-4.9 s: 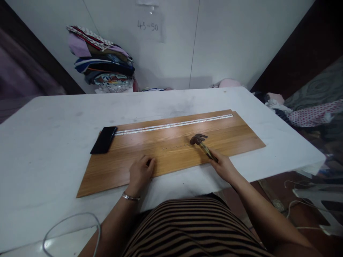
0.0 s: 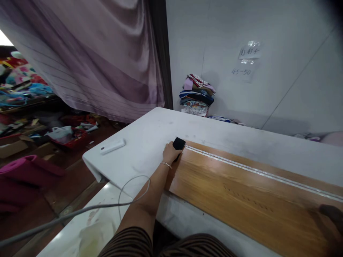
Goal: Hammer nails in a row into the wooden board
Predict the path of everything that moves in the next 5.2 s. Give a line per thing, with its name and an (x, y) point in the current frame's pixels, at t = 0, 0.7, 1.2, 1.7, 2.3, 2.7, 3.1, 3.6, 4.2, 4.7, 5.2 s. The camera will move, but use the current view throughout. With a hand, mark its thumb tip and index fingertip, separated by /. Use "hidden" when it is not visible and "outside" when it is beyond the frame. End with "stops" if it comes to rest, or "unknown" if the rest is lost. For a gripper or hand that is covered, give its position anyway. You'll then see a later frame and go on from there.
claw hammer with yellow and black handle: hidden hidden outside (321, 250) (310, 240) (307, 238) (305, 237) (306, 238) (306, 238) (298, 235) (299, 234)
left hand: (181, 151)/(174, 144) (186, 149)/(179, 145) (188, 150)/(181, 144) (213, 195)/(211, 195) (213, 196)/(210, 197) stops

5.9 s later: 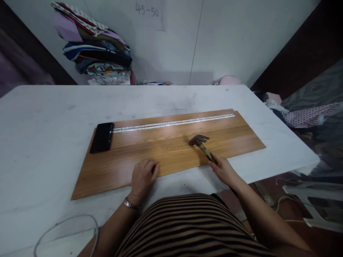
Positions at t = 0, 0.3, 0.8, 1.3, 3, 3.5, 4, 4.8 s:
claw hammer with yellow and black handle: (206, 152) (207, 152) (203, 152) (211, 149) (221, 140) stops
left hand: (158, 165)/(157, 168) (157, 165)/(157, 167) (157, 165)/(157, 168) (157, 165)/(157, 167) (161, 155)/(161, 151) (162, 148)/(164, 148) (163, 149)/(163, 151) (158, 146)/(159, 147)
right hand: (210, 161)/(205, 150) (210, 161)/(205, 150) (206, 162)/(200, 151) (213, 159)/(210, 148) (224, 145)/(223, 142) stops

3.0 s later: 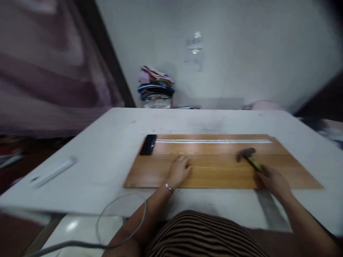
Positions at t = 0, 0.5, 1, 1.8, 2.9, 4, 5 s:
left hand: (190, 167)/(191, 163) (192, 161)/(193, 161) (192, 162)/(191, 164) (188, 158)/(189, 159) (194, 154)/(195, 156) (198, 163)/(198, 166) (196, 165)/(197, 168)

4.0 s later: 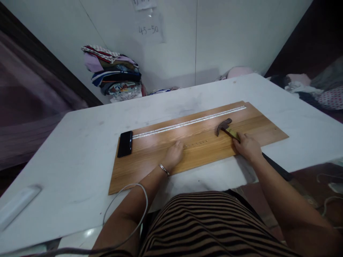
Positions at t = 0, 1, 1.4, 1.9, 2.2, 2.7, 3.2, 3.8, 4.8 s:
claw hammer with yellow and black handle: (233, 133) (233, 134) (216, 138) (192, 141) (191, 143) (190, 143) (188, 138) (182, 121) (202, 140)
left hand: (182, 148)/(183, 150) (180, 150)/(182, 153) (174, 155)/(176, 158) (171, 161)/(173, 163) (171, 161)/(174, 164) (172, 162)/(174, 164) (172, 162)/(174, 165) (173, 163)/(175, 166) (160, 151)/(161, 149)
right hand: (234, 138)/(237, 135) (235, 141)/(238, 139) (213, 148)/(214, 141) (195, 149)/(186, 140) (191, 150)/(185, 141) (191, 153)/(184, 146) (185, 141)/(181, 141) (176, 126)/(175, 126) (199, 147)/(200, 131)

